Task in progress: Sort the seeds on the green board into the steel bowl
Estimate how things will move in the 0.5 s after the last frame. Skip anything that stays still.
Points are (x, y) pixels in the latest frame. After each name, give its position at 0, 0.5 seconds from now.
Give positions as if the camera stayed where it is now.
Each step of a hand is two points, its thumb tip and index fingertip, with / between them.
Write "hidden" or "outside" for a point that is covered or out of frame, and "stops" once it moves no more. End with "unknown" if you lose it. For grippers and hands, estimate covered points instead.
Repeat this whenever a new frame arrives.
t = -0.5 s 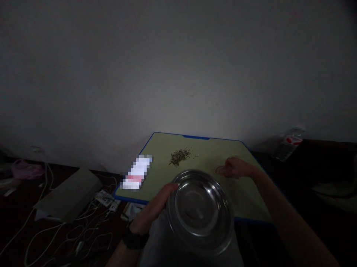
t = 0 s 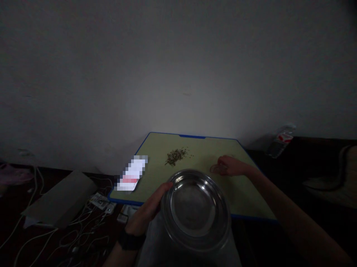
steel bowl: (195, 210) (176, 212)
translucent pink protractor: (220, 170) (222, 201)
left hand: (172, 190)/(180, 186) (151, 192)/(158, 193)
right hand: (220, 173)/(219, 167) (227, 207)/(222, 195)

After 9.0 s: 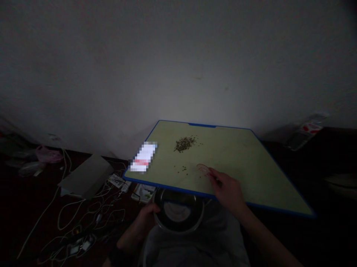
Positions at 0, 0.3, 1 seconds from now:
translucent pink protractor: (205, 171) (194, 167) (202, 180)
left hand: (161, 210)/(167, 201) (159, 208)/(165, 194) (160, 209)/(167, 197)
right hand: (211, 176)/(208, 170) (200, 172)/(196, 166) (209, 184)/(207, 177)

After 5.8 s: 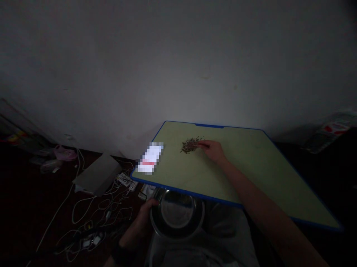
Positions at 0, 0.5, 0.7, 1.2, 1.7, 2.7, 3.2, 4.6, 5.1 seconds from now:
translucent pink protractor: (194, 145) (194, 147) (193, 148) (193, 150) (192, 150) (202, 156) (200, 157) stops
right hand: (200, 145)/(197, 143) (201, 148)/(197, 146) (201, 148)/(198, 146) (200, 151)/(197, 149) (199, 152)/(196, 150) (206, 160)/(207, 156) stops

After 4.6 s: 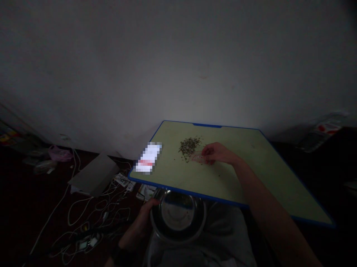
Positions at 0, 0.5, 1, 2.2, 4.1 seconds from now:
translucent pink protractor: (197, 157) (197, 157) (196, 155) (195, 157) (243, 178)
right hand: (203, 160)/(203, 157) (202, 159)/(202, 157) (201, 159)/(199, 155) (200, 159)/(200, 157) (249, 184)/(251, 182)

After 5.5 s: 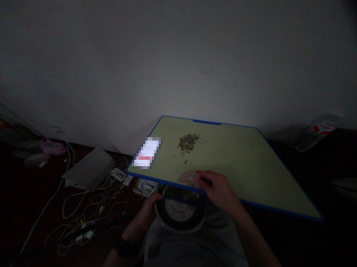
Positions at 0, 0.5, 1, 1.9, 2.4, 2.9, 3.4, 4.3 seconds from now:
steel bowl: (181, 206) (179, 205) (177, 204) (177, 204) (174, 201) (174, 201) (174, 201) (171, 198)
translucent pink protractor: (191, 179) (192, 171) (193, 160) (185, 179) (189, 151) (188, 153) (187, 153) (180, 153)
right hand: (200, 180)/(193, 174) (203, 173)/(196, 167) (202, 160)/(196, 156) (195, 179)/(187, 174) (196, 155)/(192, 151) (192, 154)/(190, 151) (189, 154)/(189, 154) (187, 155)/(185, 153)

